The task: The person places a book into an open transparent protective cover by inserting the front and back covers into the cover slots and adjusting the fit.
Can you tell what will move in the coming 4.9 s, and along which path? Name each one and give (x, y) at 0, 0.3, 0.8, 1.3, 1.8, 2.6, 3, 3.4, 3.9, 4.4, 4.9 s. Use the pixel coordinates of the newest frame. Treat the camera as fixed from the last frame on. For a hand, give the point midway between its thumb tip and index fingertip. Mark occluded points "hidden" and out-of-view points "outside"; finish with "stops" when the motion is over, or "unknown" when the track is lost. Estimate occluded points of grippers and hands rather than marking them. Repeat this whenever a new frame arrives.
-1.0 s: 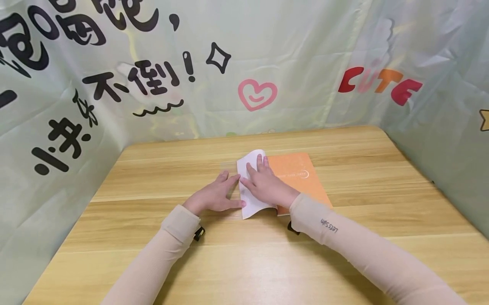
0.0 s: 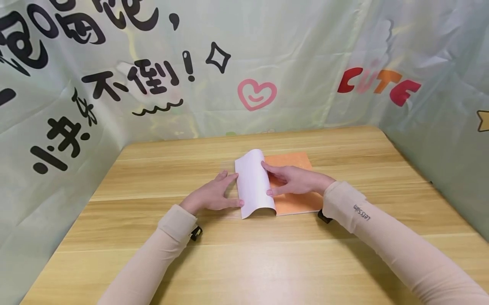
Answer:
red paperback book: (277, 184) (277, 184) (276, 184) (276, 184) (275, 184) (272, 184) (271, 184) (266, 185) (263, 185) stops
transparent protective book cover: (232, 186) (232, 186) (232, 187) (231, 187) (230, 188) (228, 188) (228, 188) (235, 188) (244, 189) (251, 189) hidden
right hand: (269, 178) (268, 178) (267, 179) (266, 179) (263, 183) (266, 183) (265, 184) (258, 186) (252, 189) (251, 193) (272, 179)

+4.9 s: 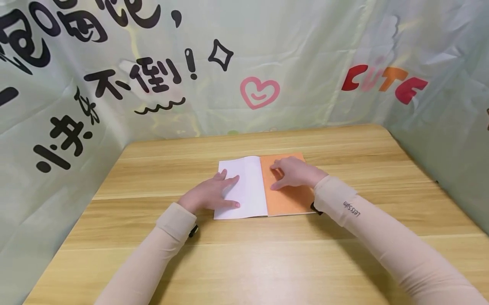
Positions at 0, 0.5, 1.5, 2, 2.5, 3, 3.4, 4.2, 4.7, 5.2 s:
red paperback book: (265, 186) (266, 185) (266, 185) (267, 183) (276, 180) (279, 176) (274, 177) (264, 180) (259, 182) (256, 186)
transparent protective book cover: hidden hidden hidden (265, 184) (290, 190) (314, 195) (303, 182) stops
right hand: (275, 178) (298, 165) (302, 167) (308, 154) (315, 157) (305, 151) (290, 151) (269, 157) (259, 162) (250, 167)

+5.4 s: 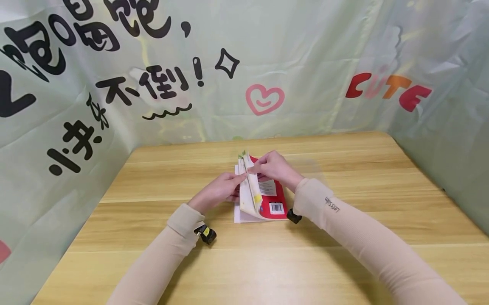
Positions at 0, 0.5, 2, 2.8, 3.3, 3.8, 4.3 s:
left hand: (253, 181) (248, 181) (237, 195) (226, 197) (250, 176) (271, 176) (272, 181)
right hand: (253, 172) (249, 174) (271, 165) (281, 165) (281, 168) (280, 175) (281, 177)

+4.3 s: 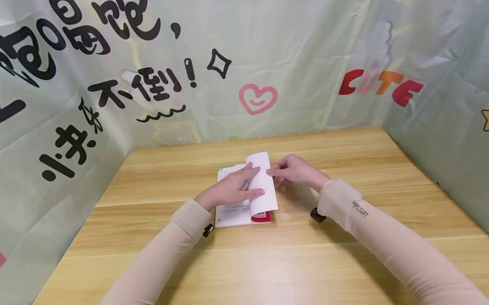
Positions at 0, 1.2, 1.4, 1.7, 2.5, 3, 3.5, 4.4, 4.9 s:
red paperback book: (248, 192) (252, 193) (254, 193) (254, 193) (254, 193) (256, 192) stops
transparent protective book cover: (292, 193) (303, 194) stops
left hand: (266, 180) (276, 188) (279, 189) (280, 190) (282, 190) (284, 187) (269, 187) (269, 189) (273, 188)
right hand: (275, 176) (294, 188) stops

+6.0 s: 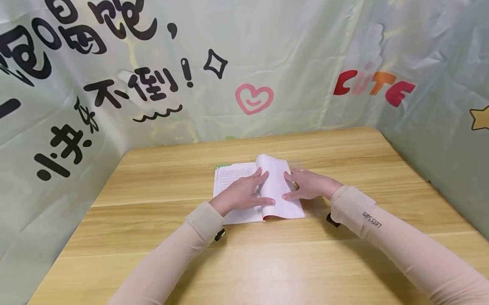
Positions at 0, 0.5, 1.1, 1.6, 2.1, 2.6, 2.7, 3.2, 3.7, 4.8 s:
transparent protective book cover: (298, 190) (298, 189) (297, 189) (297, 189) (297, 189) (295, 189) (296, 189) (296, 189) (294, 188) (288, 183)

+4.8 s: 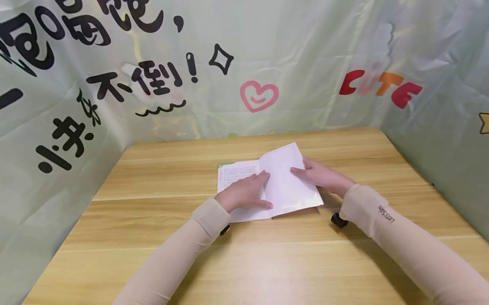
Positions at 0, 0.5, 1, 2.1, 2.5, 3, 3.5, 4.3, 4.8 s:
red paperback book: (268, 186) (268, 185) (284, 183) (277, 185) (274, 188) (273, 187) (271, 188) (268, 183) (268, 183)
transparent protective book cover: (292, 182) (291, 180) (303, 177) (292, 177) (284, 183) (274, 186) (271, 188) (268, 183) (268, 183)
left hand: (275, 190) (272, 188) (264, 186) (259, 193) (257, 195) (253, 193) (251, 186) stops
right hand: (295, 168) (293, 162) (307, 158) (301, 151) (287, 165) (274, 185) (270, 207) (275, 204) (297, 203)

